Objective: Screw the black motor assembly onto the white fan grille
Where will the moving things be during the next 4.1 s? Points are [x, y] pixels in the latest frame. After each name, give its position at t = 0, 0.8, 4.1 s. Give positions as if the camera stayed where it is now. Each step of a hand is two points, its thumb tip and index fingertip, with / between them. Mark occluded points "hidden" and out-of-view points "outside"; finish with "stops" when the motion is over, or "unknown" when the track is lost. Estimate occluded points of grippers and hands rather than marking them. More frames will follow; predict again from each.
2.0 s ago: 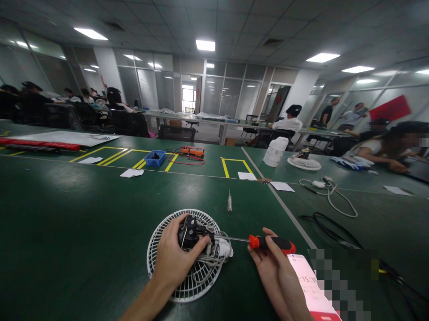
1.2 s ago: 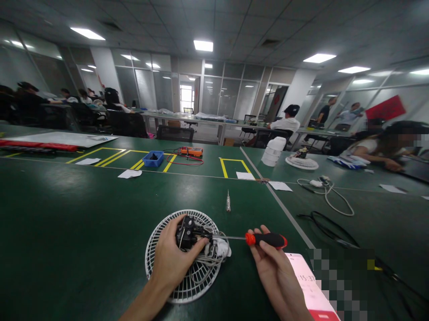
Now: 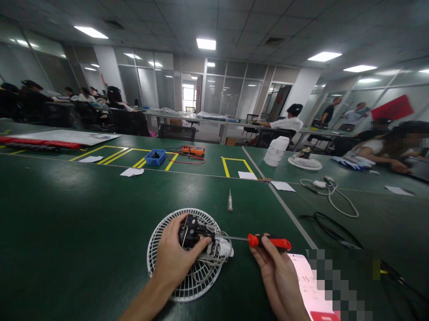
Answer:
white fan grille with black motor assembly: [186, 253] [186, 253] [57, 248]
red and black screwdriver: [255, 241] [263, 259] [263, 250]
left hand: [204, 236]/[187, 215] [204, 236]/[188, 215] [139, 237]/[139, 234]
right hand: [262, 235]/[267, 236] [266, 230]/[262, 232] [259, 248]/[256, 232]

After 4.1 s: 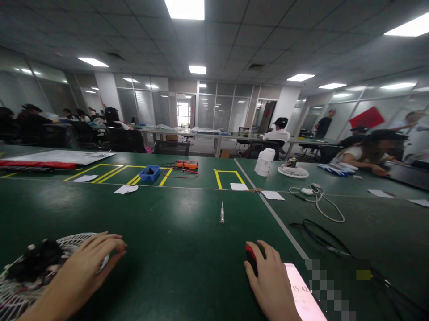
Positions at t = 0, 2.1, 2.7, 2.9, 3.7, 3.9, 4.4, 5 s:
white fan grille with black motor assembly: [46, 272] [90, 267] [181, 253] [186, 255] [192, 258] stops
red and black screwdriver: [253, 260] [250, 251] stops
small metal screw: hidden hidden hidden hidden [239, 256] [238, 259] [237, 260] [226, 264]
left hand: [129, 256]/[130, 252] [113, 239]/[67, 224] [195, 250]/[175, 218] [201, 263]/[184, 224] [206, 273]/[196, 236] [210, 276]/[199, 237] [201, 272]/[191, 237] [203, 282]/[214, 265]
right hand: [250, 259]/[247, 243] [204, 300]/[205, 263] [222, 272]/[222, 245] [235, 264]/[226, 255] [241, 257]/[252, 241] [239, 261]/[249, 246] [239, 263]/[246, 249] [233, 268]/[240, 253]

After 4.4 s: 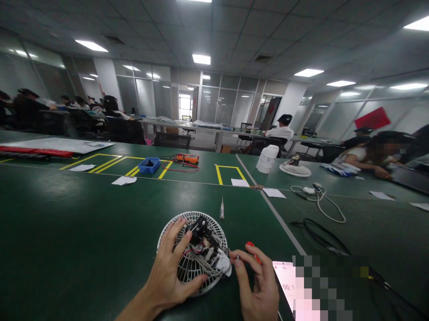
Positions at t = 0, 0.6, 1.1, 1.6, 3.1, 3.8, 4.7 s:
red and black screwdriver: [255, 255] [255, 255] [255, 255] [255, 255] [255, 255] [245, 284] [241, 256]
small metal screw: [237, 257] [225, 261] [218, 265] hidden hidden hidden [194, 256]
left hand: [199, 267]/[190, 233] [200, 277]/[213, 262] [199, 275]/[216, 264] [202, 280]/[215, 276] [189, 260]/[197, 259] [183, 261]/[190, 261] [182, 260]/[189, 259]
right hand: [239, 260]/[247, 247] [232, 265]/[240, 250] [225, 270]/[236, 253] [222, 275]/[222, 264] [245, 250]/[247, 234] [238, 258]/[247, 234] [255, 242]/[258, 247]

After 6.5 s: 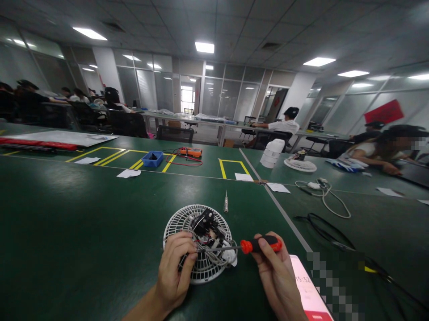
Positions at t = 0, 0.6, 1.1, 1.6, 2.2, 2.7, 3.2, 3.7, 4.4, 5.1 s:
white fan grille with black motor assembly: [198, 243] [198, 243] [198, 243] [198, 243] [198, 243] [198, 243] [198, 243] [185, 255] stops
red and black screwdriver: [247, 246] [243, 246] [243, 244] [243, 243] [246, 247] [250, 248] [254, 248] [256, 245] [255, 245] [252, 242]
left hand: [190, 252]/[196, 252] [187, 249]/[193, 248] [186, 246]/[192, 245] [189, 246]/[194, 245] [196, 252]/[202, 250] [206, 268]/[203, 245] [201, 246]/[198, 219] [197, 237]/[187, 222] [199, 238]/[187, 223] [199, 237]/[183, 216]
right hand: [262, 238]/[268, 237] [258, 239]/[263, 234] [259, 242]/[267, 233] [265, 240]/[265, 232] [262, 235]/[260, 235] [264, 240]/[265, 237] [267, 242]/[270, 241] [271, 242]/[274, 242] [269, 242]/[275, 242] [270, 236]/[273, 234]

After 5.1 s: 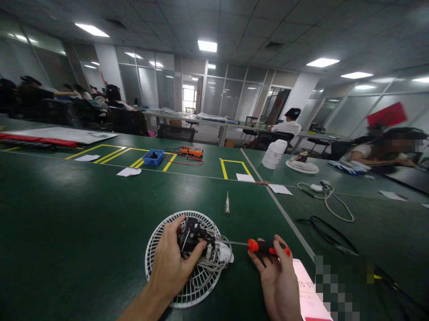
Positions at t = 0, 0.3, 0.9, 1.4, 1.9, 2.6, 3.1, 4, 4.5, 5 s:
left hand: [200, 239]/[183, 216] [200, 239]/[187, 214] [202, 240]/[188, 214] [202, 241]/[189, 216] [203, 240]/[189, 216] [202, 240]/[189, 216] [201, 241]/[188, 217] [202, 240]/[189, 216] [199, 240]/[183, 213] [200, 248]/[202, 237]
right hand: [273, 239]/[276, 237] [265, 239]/[274, 239] [273, 241]/[274, 237] [271, 238]/[272, 235] [266, 238]/[277, 235] [267, 239]/[271, 235] [264, 237]/[267, 234] [265, 243]/[266, 236] [262, 240]/[265, 240] [262, 238]/[267, 247]

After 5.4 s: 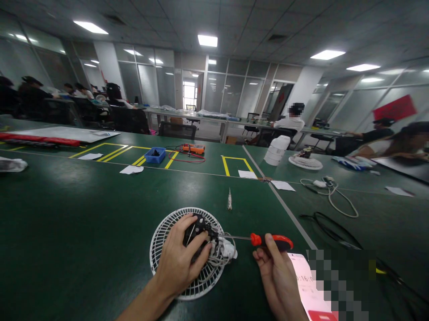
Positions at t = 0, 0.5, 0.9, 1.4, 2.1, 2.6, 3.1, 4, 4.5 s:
right hand: [266, 232]/[270, 242] [266, 232]/[270, 247] [263, 234]/[269, 239] [262, 234]/[265, 230] [266, 233]/[266, 230] [266, 232]/[267, 230] [263, 233]/[263, 230] stops

